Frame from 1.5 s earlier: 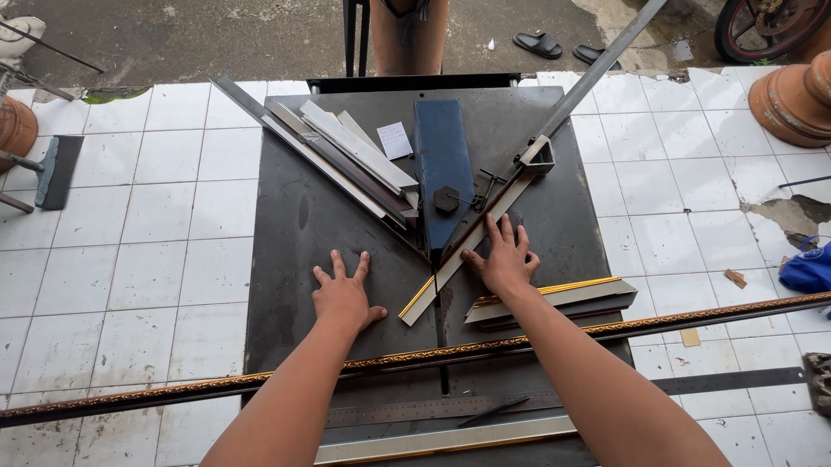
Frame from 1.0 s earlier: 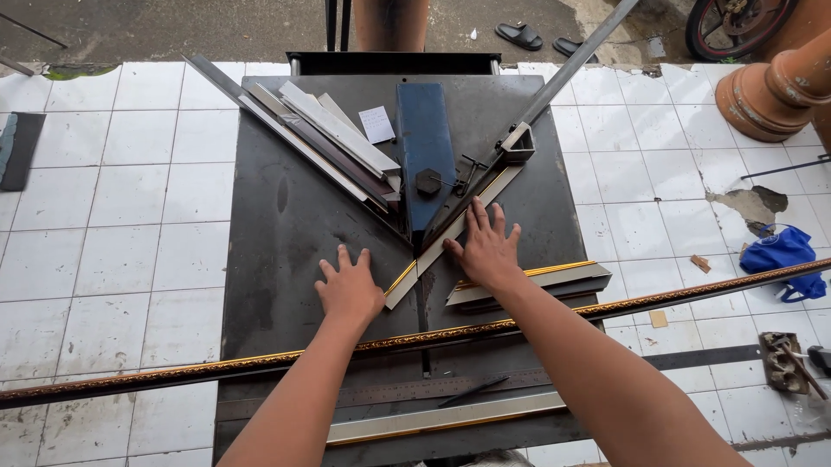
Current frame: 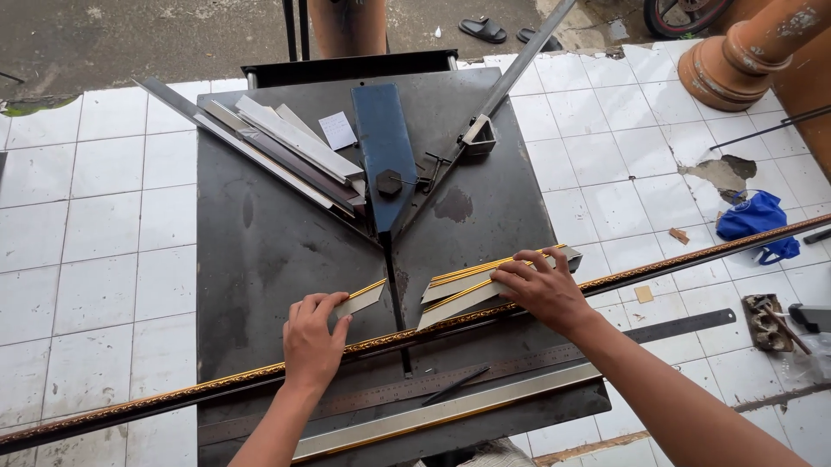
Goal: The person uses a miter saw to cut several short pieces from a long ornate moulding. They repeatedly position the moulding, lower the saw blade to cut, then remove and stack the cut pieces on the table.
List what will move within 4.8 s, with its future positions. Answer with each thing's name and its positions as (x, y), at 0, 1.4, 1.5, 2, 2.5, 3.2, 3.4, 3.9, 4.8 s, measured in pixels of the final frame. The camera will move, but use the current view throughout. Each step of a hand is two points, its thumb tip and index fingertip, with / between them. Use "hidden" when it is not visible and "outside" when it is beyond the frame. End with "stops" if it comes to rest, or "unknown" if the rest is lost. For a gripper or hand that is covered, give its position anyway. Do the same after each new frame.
mitred silver strip with gold edge: (493, 291) (510, 295) (507, 294) (507, 294) (508, 295) (500, 303) stops
small silver and gold offcut: (362, 298) (619, 205) (596, 197) hidden hidden hidden hidden hidden hidden
left hand: (347, 319)/(346, 297) (539, 285)/(530, 304) (537, 285)/(529, 305) (538, 291)/(536, 294) (456, 299)/(462, 331) (363, 379)/(368, 383) (350, 400)/(354, 399) (407, 439)/(411, 412) (392, 348)/(392, 349)
right hand: (504, 292)/(495, 276) (662, 199)/(655, 204) (641, 187)/(631, 190) (625, 194)/(621, 212) (566, 261)/(554, 294) (452, 349)/(455, 352) (446, 380)/(446, 367) (509, 388)/(507, 368) (520, 360)/(517, 351)

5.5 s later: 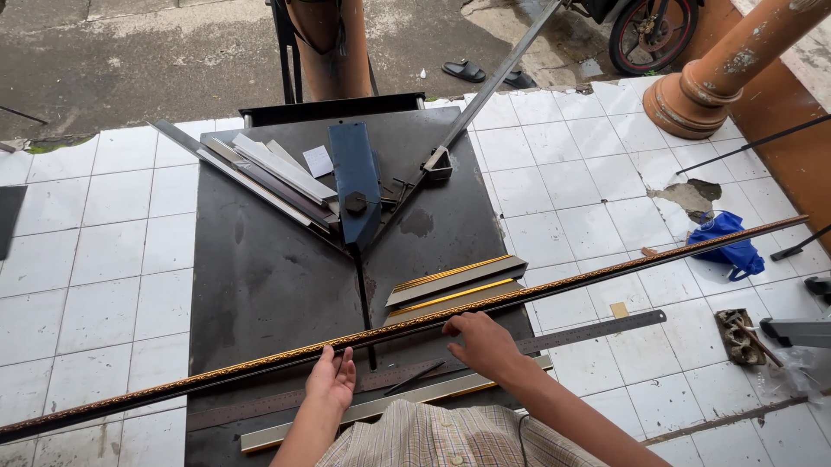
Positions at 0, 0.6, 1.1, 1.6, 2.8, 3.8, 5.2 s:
long black and gold ornate moulding: (415, 324) (410, 332) (400, 308) (435, 268) (460, 265) (523, 232) (532, 239)
mitred silver strip with gold edge: (456, 278) (456, 278) (456, 278) (456, 278) (456, 278) (451, 266) (347, 296)
left hand: (329, 346)/(335, 353) (334, 320)/(358, 332) (175, 337)/(196, 339) (220, 321)/(249, 312) (303, 270)/(310, 282) (236, 258)/(264, 264) (226, 282)/(189, 283)
right hand: (449, 347)/(446, 334) (452, 331)/(428, 318) (491, 299)/(471, 287) (518, 252)/(502, 239) (462, 262)/(449, 248) (439, 277)/(429, 259) (335, 301)/(328, 286)

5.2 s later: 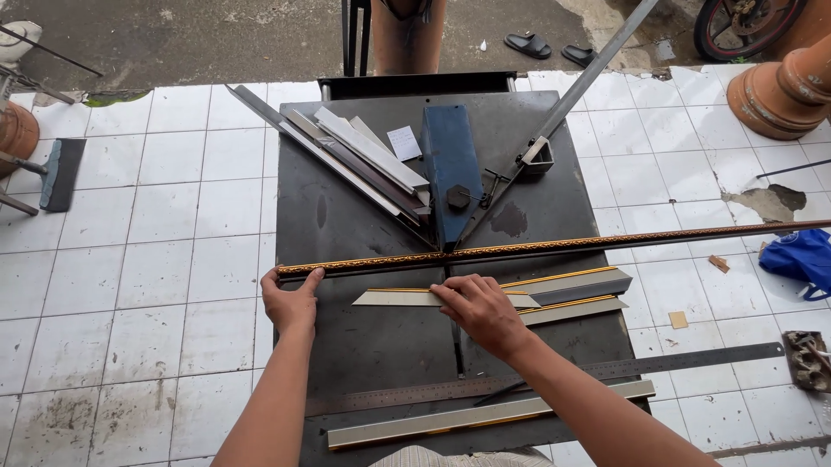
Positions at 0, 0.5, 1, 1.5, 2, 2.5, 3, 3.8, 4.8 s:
long black and gold ornate moulding: (610, 241) (589, 244) (591, 243) (598, 242) (597, 243) (599, 243) (600, 242) (602, 241) (591, 242)
mitred silver strip with gold edge: (445, 298) (379, 276) (376, 277) (376, 279) (377, 280) (379, 281) (377, 277) (417, 353) (428, 356)
left hand: (319, 271)/(280, 269) (276, 282)/(279, 272) (303, 289)/(278, 273) (308, 290)/(281, 277) (310, 290)/(280, 278) (311, 292)/(281, 279) (292, 282)/(281, 279) (279, 286)/(278, 284) (306, 275)/(284, 266)
right hand: (442, 305)/(435, 289) (369, 280)/(362, 268) (373, 282)/(364, 268) (431, 281)/(422, 278) (464, 287)/(461, 274) (469, 273)/(473, 272) (460, 272)/(463, 270) (499, 340)/(502, 338) (480, 264)/(479, 255)

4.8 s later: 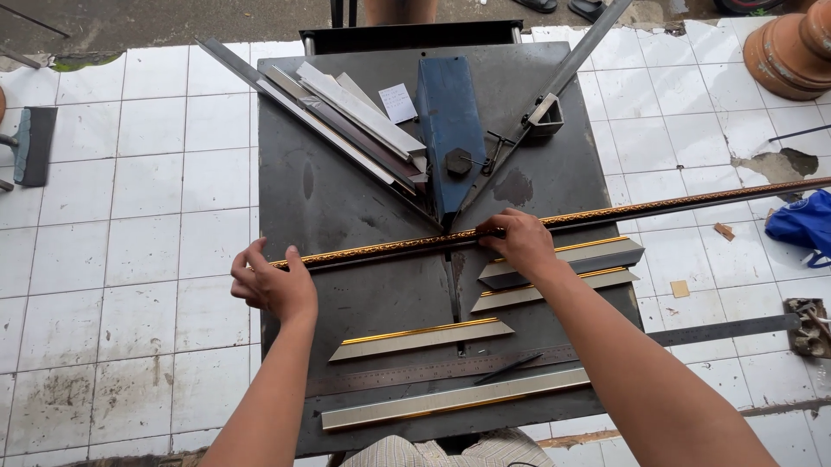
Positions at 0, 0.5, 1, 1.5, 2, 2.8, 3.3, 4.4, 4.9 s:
long black and gold ornate moulding: (604, 215) (578, 220) (573, 217) (566, 220) (568, 220) (563, 220) (567, 221) stops
mitred silver strip with gold edge: (422, 337) (422, 337) (422, 337) (422, 337) (422, 337) (422, 337) (422, 337) (333, 260) (336, 258)
left hand: (292, 254)/(267, 246) (404, 254)/(404, 241) (405, 253)/(397, 244) (401, 252)/(395, 242) (402, 251)/(395, 239) (402, 251)/(397, 237) (403, 251)/(397, 240) (350, 264)/(355, 250) (353, 261)/(359, 248)
right hand: (481, 240)/(480, 230) (476, 241)/(474, 232) (498, 234)/(502, 225) stops

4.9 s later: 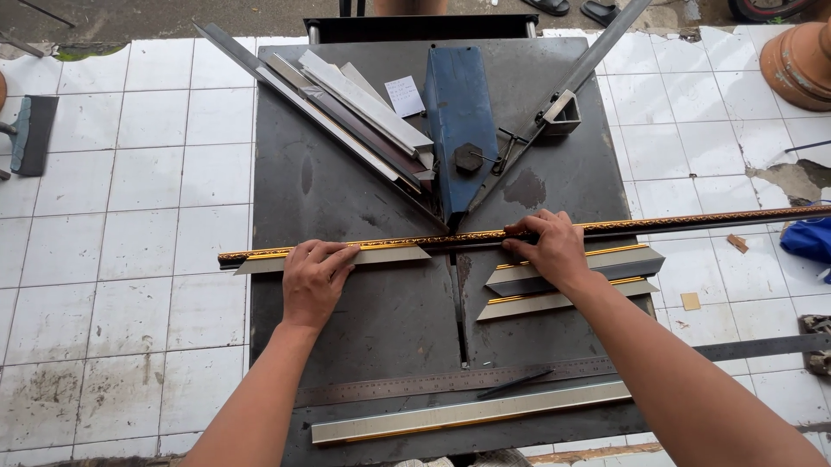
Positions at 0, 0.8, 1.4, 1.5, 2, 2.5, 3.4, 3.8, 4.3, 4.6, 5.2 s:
long black and gold ornate moulding: (584, 230) (584, 230) (583, 230) (584, 229) (585, 229) (588, 230) (584, 228) (580, 227) (577, 222) (578, 203) (587, 212)
mitred silver strip with gold edge: (332, 258) (332, 260) (331, 258) (332, 258) (333, 258) (340, 267) (359, 289) stops
left hand: (350, 262)/(357, 248) (350, 262)/(355, 248) (349, 261)/(354, 247) (349, 261)/(355, 247) (350, 261)/(354, 247) (356, 274)/(361, 257) (395, 253)/(399, 238) (396, 252)/(398, 239) (395, 247)/(396, 239) (392, 228)/(393, 221) (392, 239)/(393, 231)
right hand: (505, 241)/(508, 231) (505, 242)/(507, 231) (505, 241)/(507, 231) (506, 242)/(507, 231) (505, 241)/(509, 230) (505, 242)/(509, 230) (505, 240)/(510, 229) (507, 240)/(511, 231) (504, 237)/(509, 227) (502, 217)/(506, 208) (502, 227)/(507, 218)

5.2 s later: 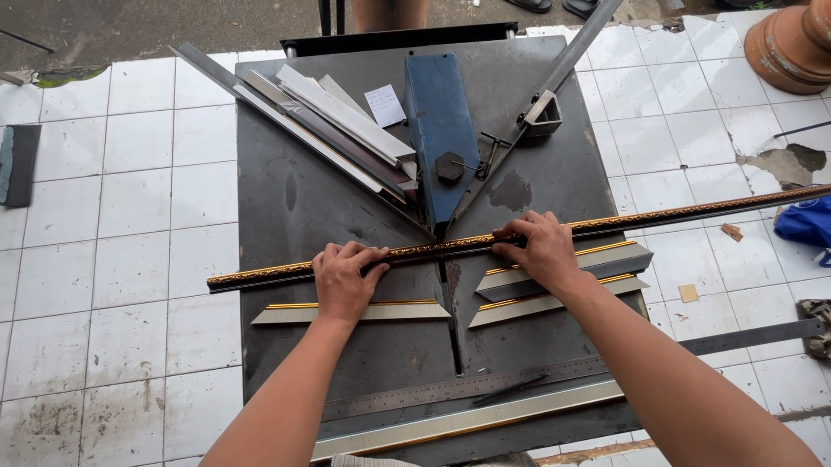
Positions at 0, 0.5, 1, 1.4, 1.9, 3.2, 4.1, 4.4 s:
long black and gold ornate moulding: (578, 228) (683, 229) (663, 231) (661, 232) (653, 233) (588, 243) (577, 240) (576, 242)
short black and gold ornate moulding piece: hidden (330, 292) (336, 295) (360, 287) (361, 287) (352, 289) (331, 283) (327, 286)
left hand: (385, 263)/(386, 256) (390, 294)/(392, 284) (401, 297)/(396, 285) (422, 290)/(427, 273) (423, 290)/(427, 276) (418, 291)/(423, 273) (393, 284)/(398, 268) (388, 286)/(395, 269)
right hand: (494, 246)/(499, 236) (498, 256)/(501, 247) (472, 269)/(476, 255) (485, 260)/(482, 252) (562, 246)/(562, 238) (486, 256)/(491, 244) (494, 253)/(492, 243) (507, 254)/(505, 245)

